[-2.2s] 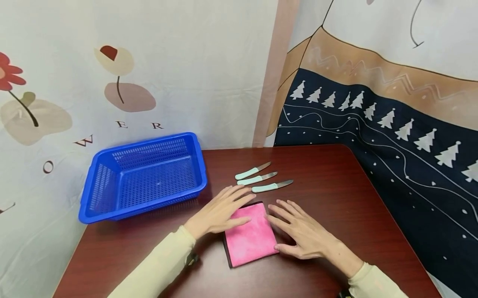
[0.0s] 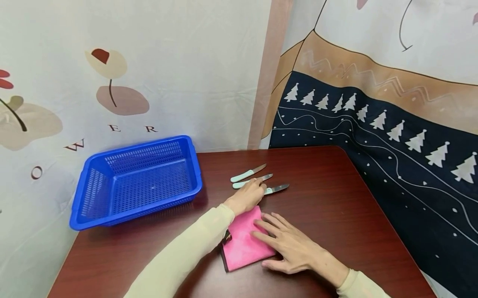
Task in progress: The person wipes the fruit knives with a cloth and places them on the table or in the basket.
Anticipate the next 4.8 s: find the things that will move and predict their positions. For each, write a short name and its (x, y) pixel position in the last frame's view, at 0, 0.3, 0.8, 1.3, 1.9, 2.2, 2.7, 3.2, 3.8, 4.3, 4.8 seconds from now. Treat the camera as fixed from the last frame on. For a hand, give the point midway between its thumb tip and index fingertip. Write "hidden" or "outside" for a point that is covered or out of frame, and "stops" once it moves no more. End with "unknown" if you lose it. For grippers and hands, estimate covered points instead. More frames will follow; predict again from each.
fruit knife with mint handle: (269, 191) (267, 186) (252, 183) (240, 189) (227, 200) (226, 202) (222, 205) (218, 208) (217, 205) (226, 204) (225, 205)
pink cloth with black trim: (247, 238) (247, 238) (247, 238) (247, 238) (242, 238) (240, 239) (237, 244) (251, 228) (276, 190) (248, 198) (243, 202)
left hand: (256, 192) (254, 188) (243, 187) (230, 193) (217, 204) (214, 207) (211, 209) (208, 211) (210, 209) (217, 206) (219, 205)
right hand: (250, 250) (246, 249) (240, 248) (232, 246) (224, 250) (223, 249) (228, 250) (246, 231) (268, 194) (241, 204) (237, 208)

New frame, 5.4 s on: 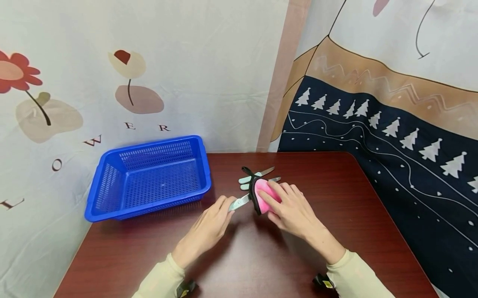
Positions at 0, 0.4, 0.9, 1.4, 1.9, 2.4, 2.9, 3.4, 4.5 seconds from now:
pink cloth with black trim: (265, 196) (281, 188) (269, 193) (251, 203) (260, 197) (271, 191) (281, 184) (256, 200) (266, 193)
right hand: (257, 201) (272, 193) (260, 198) (244, 209) (253, 201) (262, 196) (272, 190) (247, 206) (257, 197)

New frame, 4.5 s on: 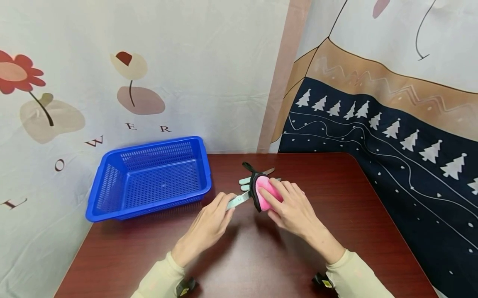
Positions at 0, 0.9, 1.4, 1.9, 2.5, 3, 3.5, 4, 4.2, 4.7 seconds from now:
pink cloth with black trim: (266, 194) (277, 188) (251, 203) (253, 201) (262, 196) (276, 188) (278, 189) (255, 201) (251, 204) (256, 199)
right hand: (257, 198) (267, 194) (244, 208) (245, 206) (253, 201) (267, 193) (268, 194) (247, 208) (243, 210) (248, 206)

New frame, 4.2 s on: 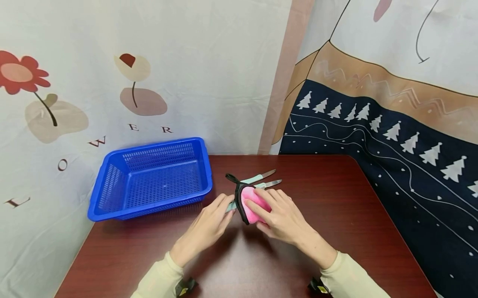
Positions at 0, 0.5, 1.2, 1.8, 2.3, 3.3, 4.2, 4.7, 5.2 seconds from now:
pink cloth with black trim: (252, 204) (257, 200) (268, 195) (286, 186) (292, 186) (252, 206) (265, 196) (281, 188) (277, 191)
right hand: (244, 210) (249, 207) (260, 201) (278, 191) (281, 191) (245, 211) (256, 202) (273, 193) (267, 196)

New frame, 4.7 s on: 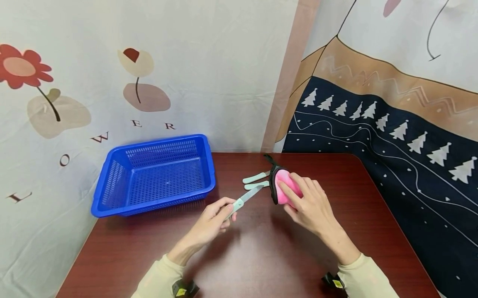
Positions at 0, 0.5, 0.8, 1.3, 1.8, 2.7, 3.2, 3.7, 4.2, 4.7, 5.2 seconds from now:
pink cloth with black trim: (285, 187) (282, 189) (263, 198) (254, 203) (261, 196) (289, 180) (272, 192) (250, 205) (260, 195) (274, 189) (288, 183)
right hand: (277, 192) (271, 194) (255, 204) (247, 209) (253, 203) (280, 186) (262, 197) (244, 211) (252, 202) (264, 194) (279, 188)

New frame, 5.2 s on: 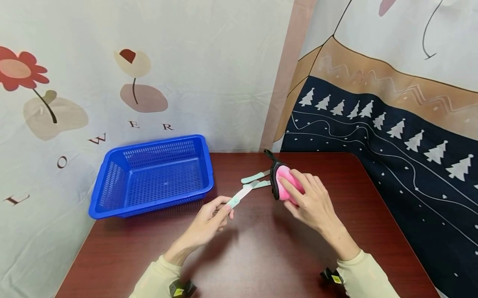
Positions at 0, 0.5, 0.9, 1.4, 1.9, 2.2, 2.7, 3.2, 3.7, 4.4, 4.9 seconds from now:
pink cloth with black trim: (286, 183) (260, 199) (248, 205) (253, 199) (265, 191) (275, 186) (289, 185) (259, 200) (248, 207) (262, 195) (275, 189)
right hand: (277, 188) (251, 204) (240, 211) (244, 205) (255, 197) (265, 191) (280, 190) (250, 205) (240, 212) (253, 201) (266, 195)

